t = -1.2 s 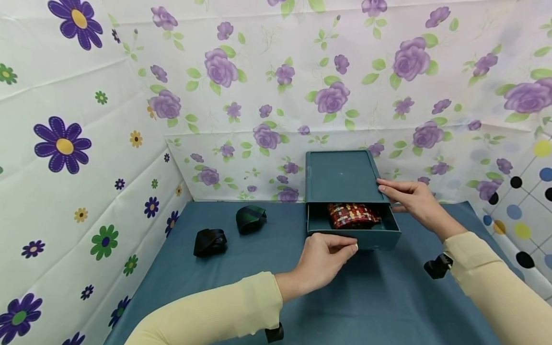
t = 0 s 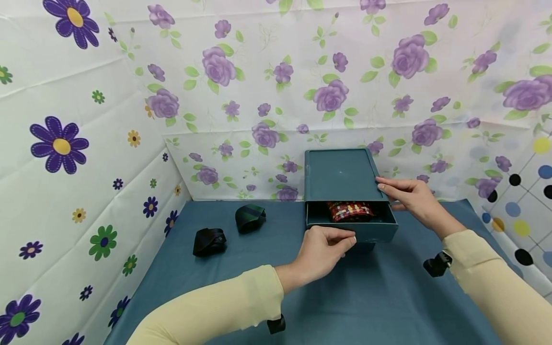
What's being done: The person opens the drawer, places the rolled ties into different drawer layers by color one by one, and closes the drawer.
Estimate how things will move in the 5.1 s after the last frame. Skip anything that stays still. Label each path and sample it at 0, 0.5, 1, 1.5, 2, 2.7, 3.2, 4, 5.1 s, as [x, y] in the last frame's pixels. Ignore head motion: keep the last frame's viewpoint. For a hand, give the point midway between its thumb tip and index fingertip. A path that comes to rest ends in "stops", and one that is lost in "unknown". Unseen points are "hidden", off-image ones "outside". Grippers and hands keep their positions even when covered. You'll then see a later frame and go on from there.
teal plastic drawer with cream handle: [351, 225] [350, 223] [350, 221] [350, 219] [349, 217] [348, 214] [348, 213] stops
left hand: [351, 236] [351, 234] [350, 231] [349, 228] [348, 225] [347, 222] [347, 221] [346, 217] [345, 213]

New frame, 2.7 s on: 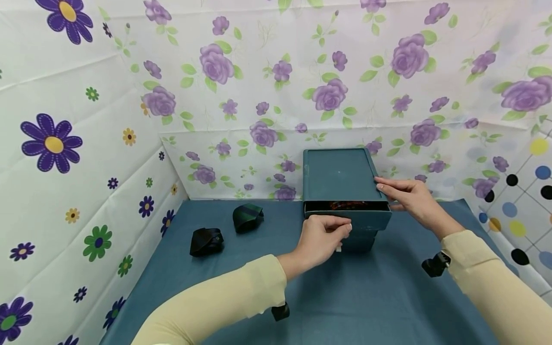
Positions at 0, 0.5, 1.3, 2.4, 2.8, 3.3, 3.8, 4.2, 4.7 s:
left hand: [346, 222] [346, 221] [345, 218] [344, 213] [343, 212] [342, 212] [336, 217] [335, 225] [337, 227]

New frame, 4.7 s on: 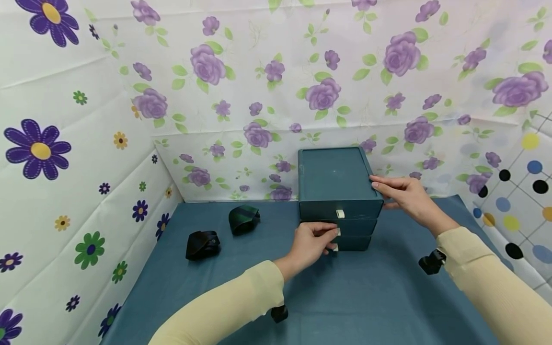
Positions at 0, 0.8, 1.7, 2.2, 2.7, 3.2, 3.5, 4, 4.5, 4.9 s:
left hand: [333, 227] [336, 229] [335, 230] [336, 232] [336, 234] [337, 234] [337, 236] [338, 239] [339, 242] [339, 245]

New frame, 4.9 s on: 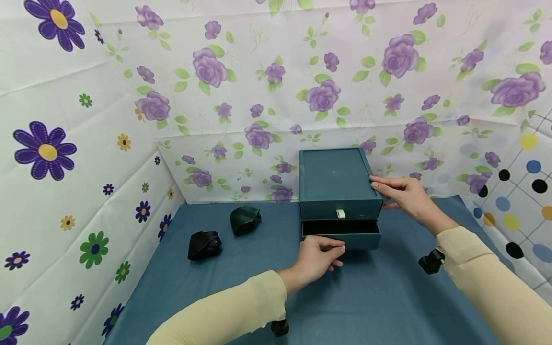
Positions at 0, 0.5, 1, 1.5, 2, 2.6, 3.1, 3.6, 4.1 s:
teal plastic drawer with cream handle: [342, 235] [342, 236] [342, 239] [343, 240] [343, 242] [344, 243] stops
left hand: [339, 245] [340, 248] [341, 250] [342, 255] [341, 258] [343, 260] [344, 264] stops

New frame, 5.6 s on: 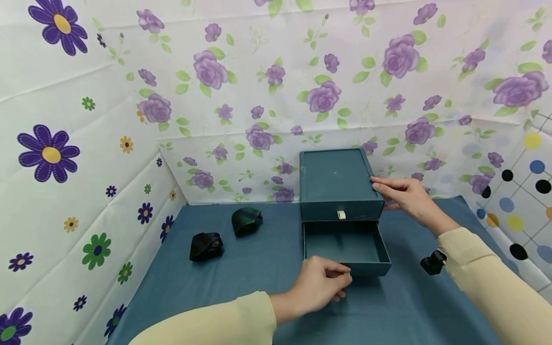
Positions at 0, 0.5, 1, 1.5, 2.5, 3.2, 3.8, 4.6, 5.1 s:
rolled green and navy striped tie: [247, 221] [247, 221] [247, 221] [247, 221] [251, 222] [251, 222] [255, 222] [259, 188] [278, 175]
left hand: [347, 272] [332, 225] [265, 172] [232, 192] [244, 207] [245, 216] [250, 215] [253, 182] [269, 171]

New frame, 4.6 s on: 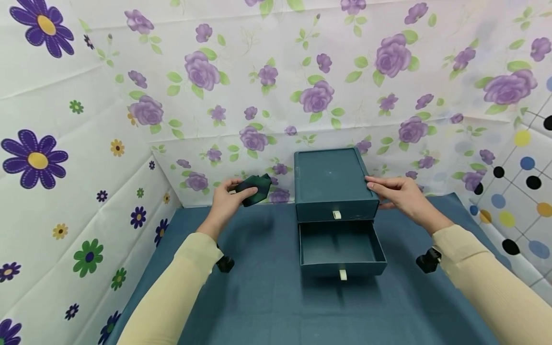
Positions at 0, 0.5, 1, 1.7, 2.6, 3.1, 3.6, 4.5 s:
rolled green and navy striped tie: [254, 190] [271, 177] [301, 184] [334, 215] [345, 242] stops
left hand: [248, 184] [263, 172] [289, 177] [322, 207] [335, 231] stops

